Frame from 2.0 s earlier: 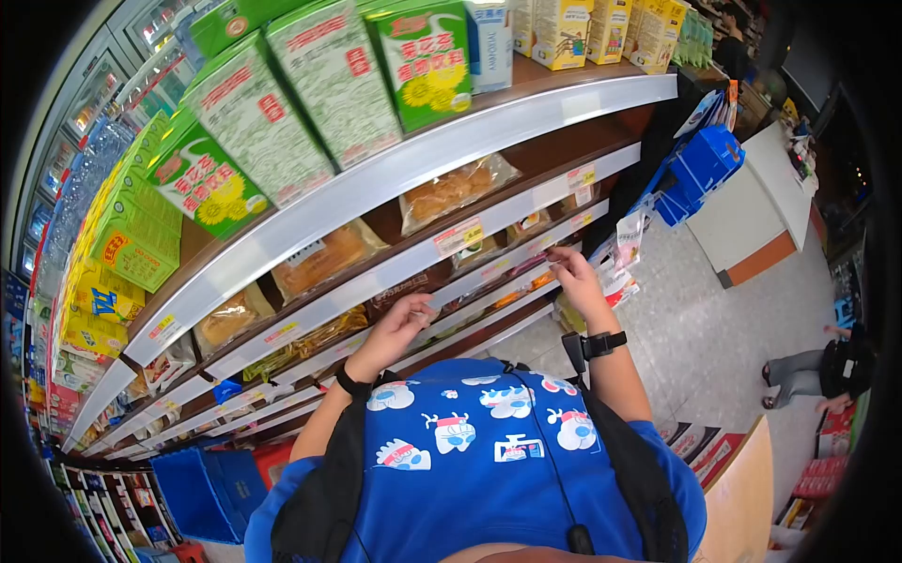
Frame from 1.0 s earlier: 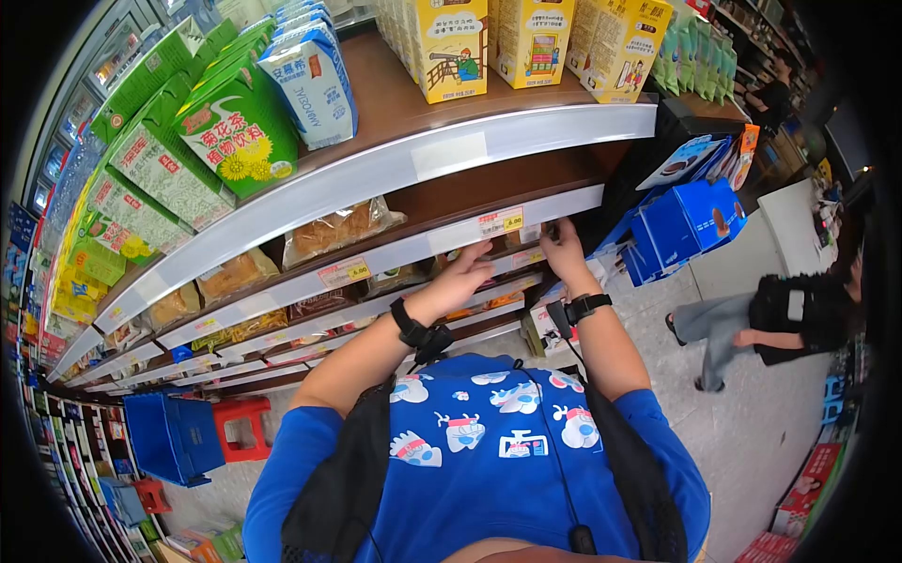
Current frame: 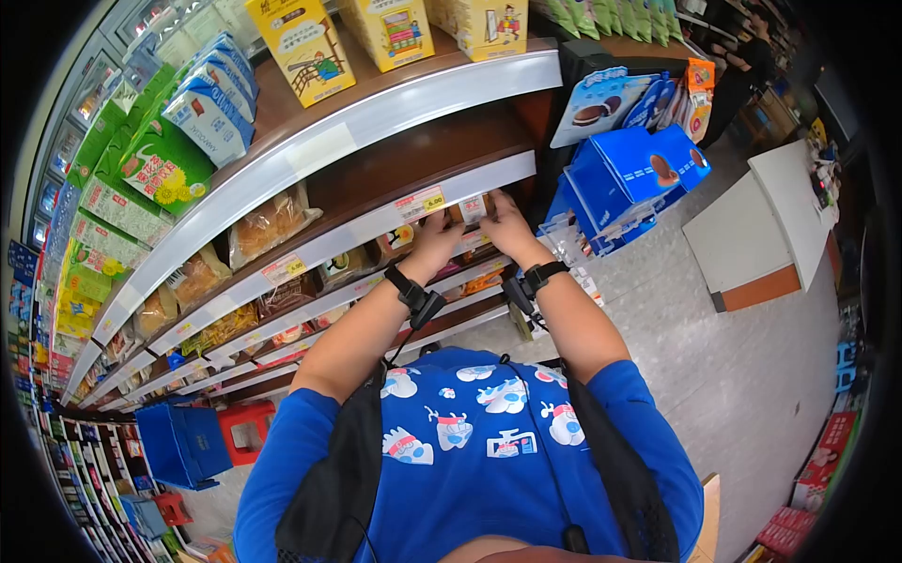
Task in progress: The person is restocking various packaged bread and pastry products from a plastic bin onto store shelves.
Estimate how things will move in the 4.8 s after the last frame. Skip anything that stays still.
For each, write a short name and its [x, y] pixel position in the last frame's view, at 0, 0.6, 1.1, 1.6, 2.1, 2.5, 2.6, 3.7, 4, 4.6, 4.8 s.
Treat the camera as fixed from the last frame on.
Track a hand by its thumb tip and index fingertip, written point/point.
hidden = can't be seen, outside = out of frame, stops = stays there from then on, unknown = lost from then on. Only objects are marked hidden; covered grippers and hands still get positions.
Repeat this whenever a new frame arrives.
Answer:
brown pastry in clear bag with white label: [472, 211] [473, 225] [452, 264] [407, 322] [339, 380] [347, 421] [348, 428] [273, 494] [233, 496] [204, 485] [199, 476]
left hand: [464, 228]/[457, 198] [458, 240]/[449, 205] [436, 289]/[429, 247] [382, 340]/[385, 308] [313, 392]/[322, 366] [320, 422]/[332, 401] [321, 432]/[334, 411] [253, 500]/[257, 484] [217, 501]/[218, 487] [192, 493]/[191, 479] [188, 486]/[185, 471]
right hand: [482, 218]/[492, 187] [492, 234]/[495, 202] [480, 267]/[479, 243] [419, 321]/[423, 295] [346, 401]/[369, 359] [354, 444]/[382, 403] [356, 452]/[384, 412] [281, 513]/[290, 485] [239, 511]/[244, 486] [205, 495]/[207, 471] [199, 486]/[200, 462]

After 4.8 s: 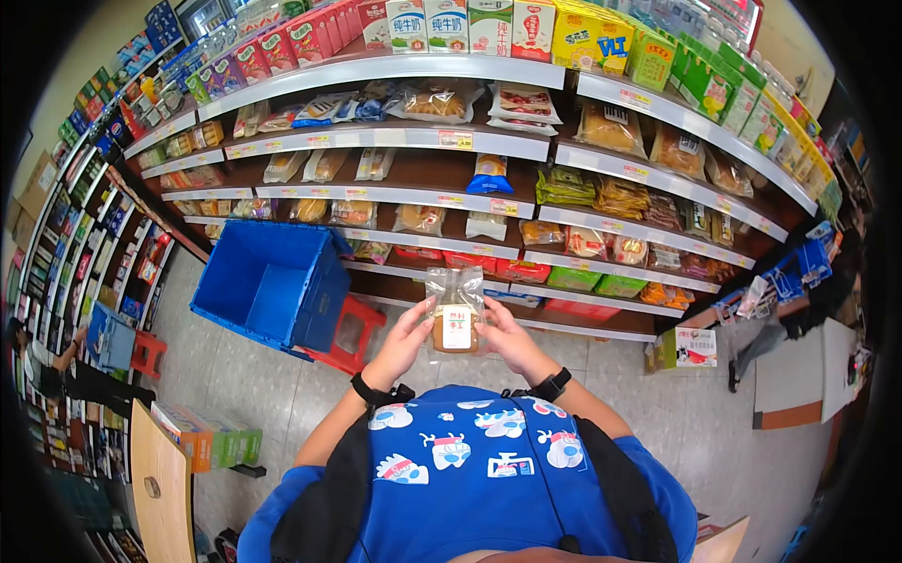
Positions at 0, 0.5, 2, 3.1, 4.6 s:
brown pastry in clear bag with white label: [455, 318] [447, 296] [292, 319] [204, 306] [265, 299]
left hand: [430, 323]/[434, 302] [423, 300]/[427, 280] [273, 317]/[286, 303] [194, 306]/[205, 298] [264, 287]/[270, 296]
right hand: [477, 325]/[484, 299] [469, 304]/[476, 281] [308, 328]/[326, 307] [210, 311]/[224, 301] [266, 302]/[274, 305]

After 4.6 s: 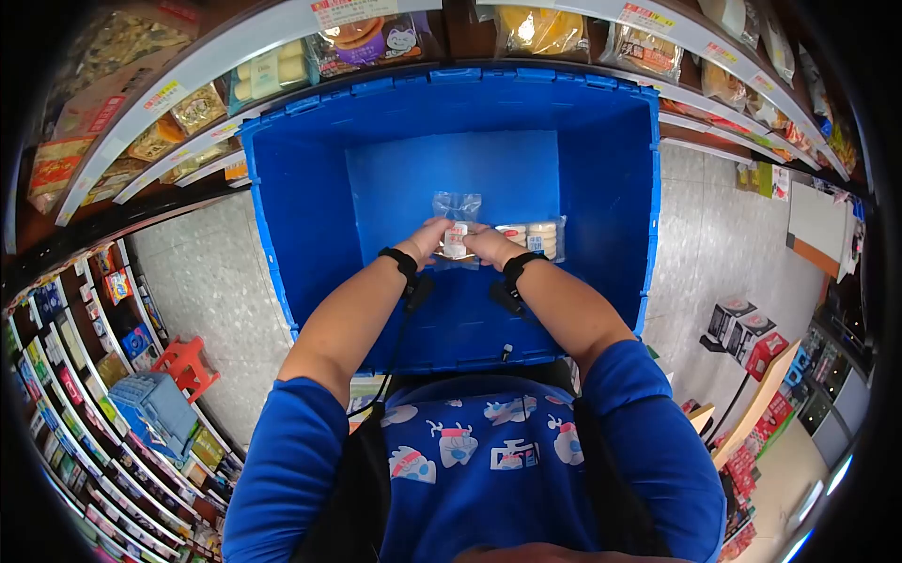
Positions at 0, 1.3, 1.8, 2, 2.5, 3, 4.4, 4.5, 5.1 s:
left hand: [455, 220]/[447, 219] [379, 344]/[394, 306] [429, 400]/[437, 359] [554, 427]/[558, 383] [655, 431]/[659, 401] [657, 385]/[661, 357] [781, 323]/[777, 307] [784, 319]/[780, 302] [816, 259]/[810, 247]
right hand: [462, 240]/[461, 230] [564, 334]/[553, 304] [630, 376]/[626, 352] [671, 384]/[668, 363] [727, 378]/[727, 361] [733, 371]/[733, 353] [792, 331]/[792, 319] [792, 329]/[792, 318] [809, 298]/[808, 286]

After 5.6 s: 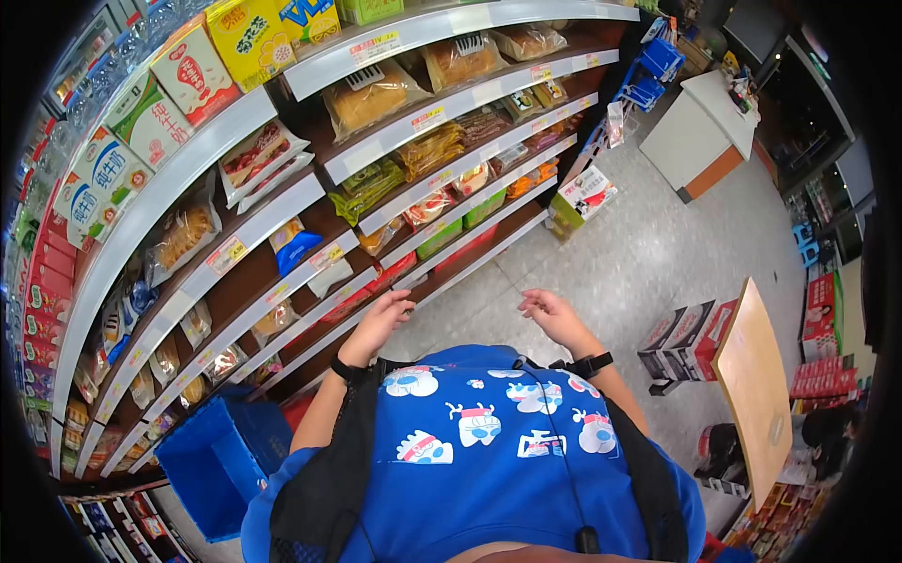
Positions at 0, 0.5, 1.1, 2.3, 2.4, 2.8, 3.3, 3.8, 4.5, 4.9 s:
round pastry in clear and magenta packet: [541, 139] [541, 139] [541, 139] [541, 139] [541, 139] [541, 139] hidden hidden [557, 150] [566, 157]
left hand: [405, 303]/[409, 294] [448, 292]/[447, 285] [569, 258]/[560, 255] [540, 157]/[530, 159] [540, 158]/[531, 160] [545, 154]/[534, 154] [548, 146]/[541, 148] [539, 145]/[535, 144] [554, 144]/[546, 149] [571, 160]/[551, 158]
right hand: [530, 309]/[523, 295] [556, 269]/[547, 258] [643, 252]/[634, 244] [600, 171]/[592, 168] [595, 163]/[587, 161] [571, 142]/[565, 139] [556, 139]/[550, 137] [552, 130]/[546, 130] [567, 142]/[558, 144] [586, 157]/[574, 153]

